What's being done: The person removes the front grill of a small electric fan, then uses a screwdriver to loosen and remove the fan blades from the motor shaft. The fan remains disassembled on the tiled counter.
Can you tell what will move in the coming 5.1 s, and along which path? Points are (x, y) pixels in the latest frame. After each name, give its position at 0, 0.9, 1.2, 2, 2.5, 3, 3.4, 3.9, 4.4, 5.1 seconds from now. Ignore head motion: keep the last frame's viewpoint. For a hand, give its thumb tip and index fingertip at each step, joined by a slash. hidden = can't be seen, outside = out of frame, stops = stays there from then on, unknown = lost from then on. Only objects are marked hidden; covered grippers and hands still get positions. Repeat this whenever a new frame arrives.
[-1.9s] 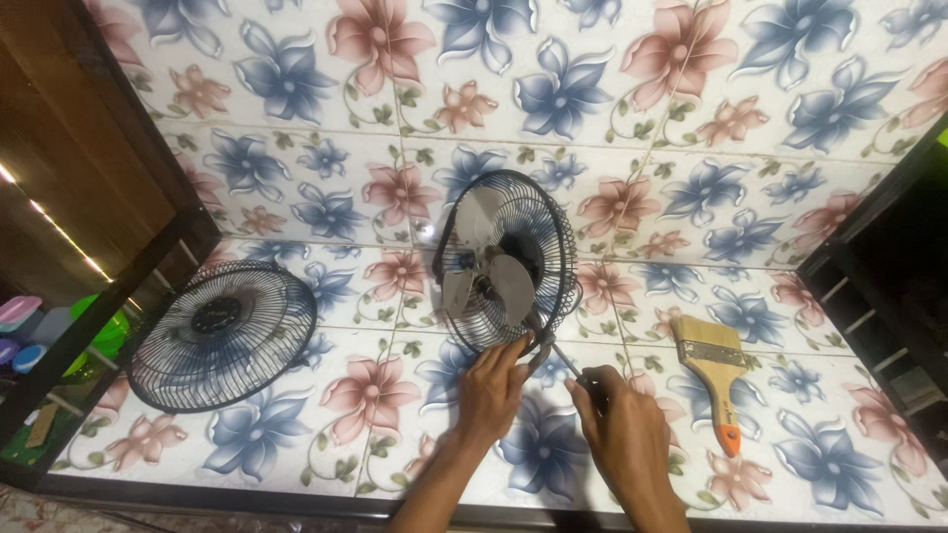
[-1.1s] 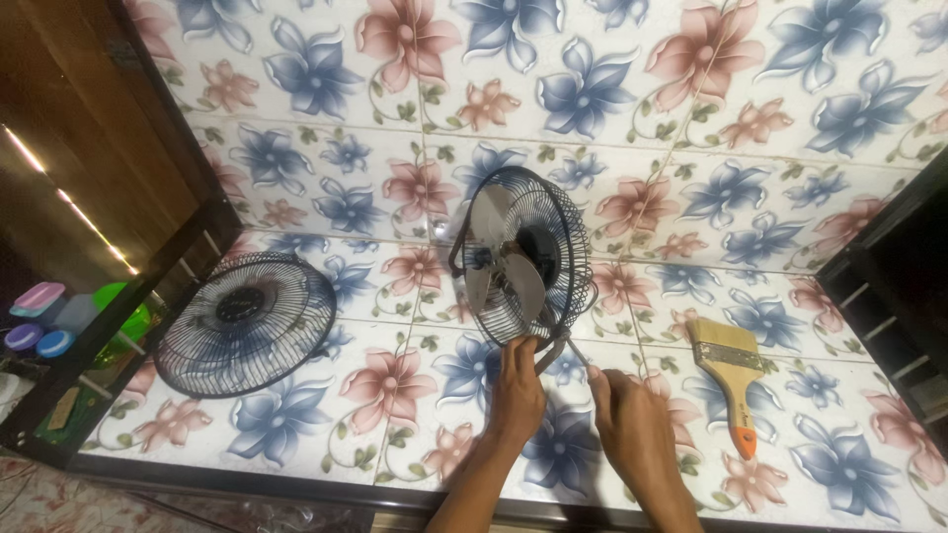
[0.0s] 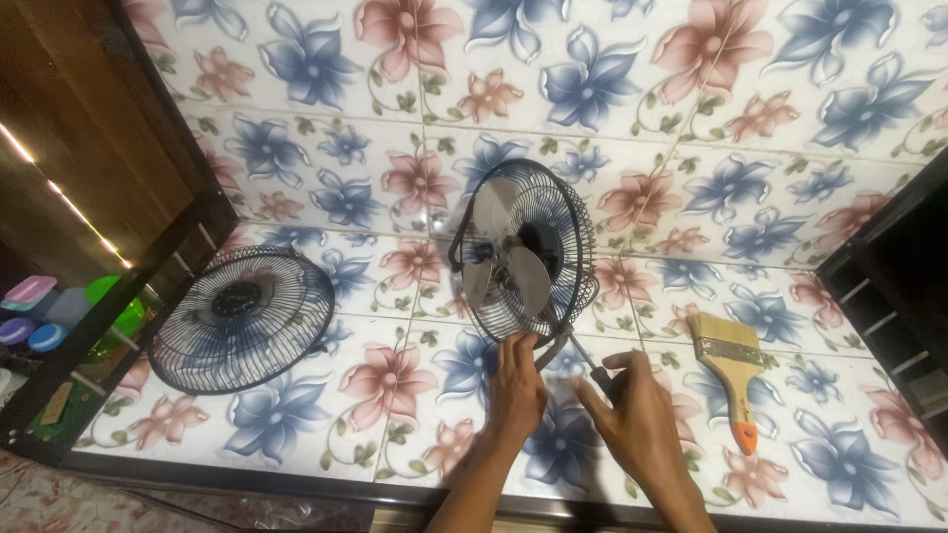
right hand: (582, 377)/(606, 380) (590, 385)/(599, 379) (591, 368)/(592, 381) (590, 379)/(606, 380) (579, 379)/(605, 371) (599, 365)/(587, 380) (599, 386)/(608, 364) (591, 377)/(607, 374) (595, 369)/(596, 392) (595, 390)/(608, 374)

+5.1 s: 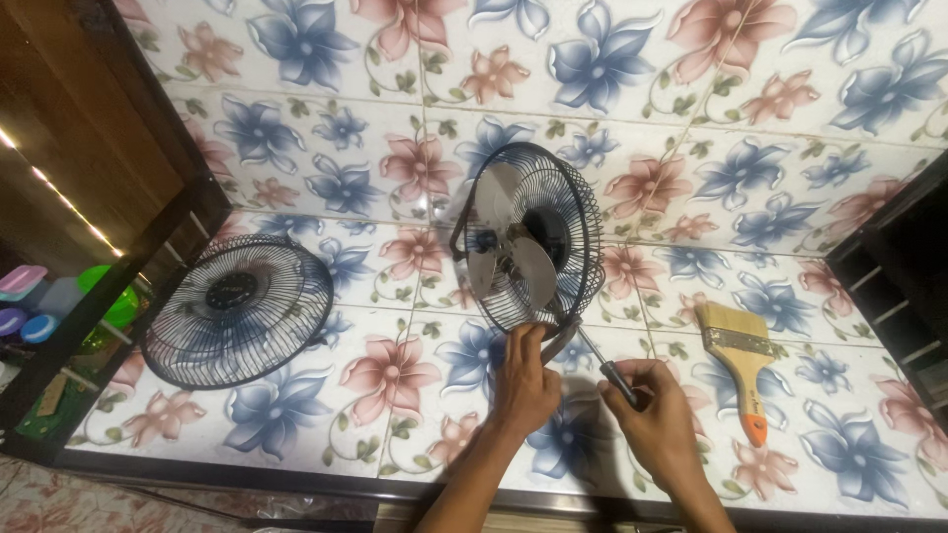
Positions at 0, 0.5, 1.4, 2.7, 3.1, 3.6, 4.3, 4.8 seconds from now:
black-handled screwdriver: (607, 367) (605, 365) (596, 363) (602, 360) (591, 353) (596, 358) (588, 342) (625, 379)
left hand: (545, 367)/(542, 325) (571, 334)/(571, 312) (568, 336)/(565, 316) (568, 337)/(564, 315) (566, 333)/(563, 314) (569, 334)/(563, 313) (563, 336)/(558, 310) (493, 351)/(506, 339)
right hand: (602, 382)/(615, 365) (604, 379)/(617, 374) (595, 361)/(590, 372) (603, 376)/(611, 360) (589, 361)/(591, 356) (594, 357)/(582, 358) (596, 347)/(573, 355) (620, 391)/(626, 360)

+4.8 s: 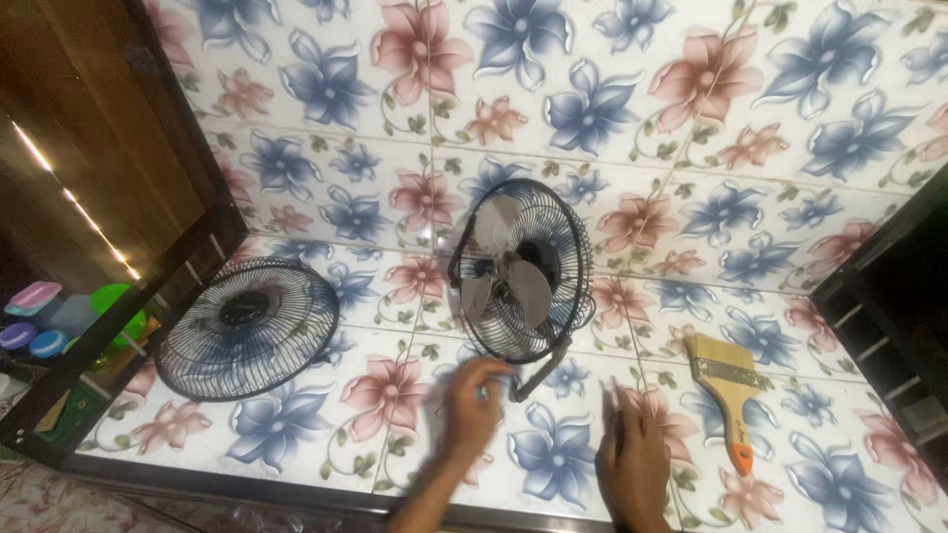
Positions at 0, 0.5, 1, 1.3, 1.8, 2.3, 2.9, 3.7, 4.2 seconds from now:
small black electric fan with gray blades: (523, 274) (520, 290) (519, 282) (507, 285) (509, 297) (511, 302) (555, 278) (566, 281) (573, 287)
left hand: (490, 378)/(504, 367) (463, 261)/(455, 242) (437, 282)/(421, 281) (440, 325)/(423, 339) (470, 400)/(477, 402) (475, 392)/(501, 409) (569, 370)/(595, 390) (563, 380)/(557, 373) (615, 304)/(618, 238)
right hand: (613, 425)/(619, 394) (615, 394)/(627, 372) (611, 404)/(622, 382) (613, 412)/(624, 389) (611, 419)/(623, 395) (607, 419)/(619, 398) (609, 419)/(620, 397) (608, 423)/(623, 403) (612, 420)/(622, 412)

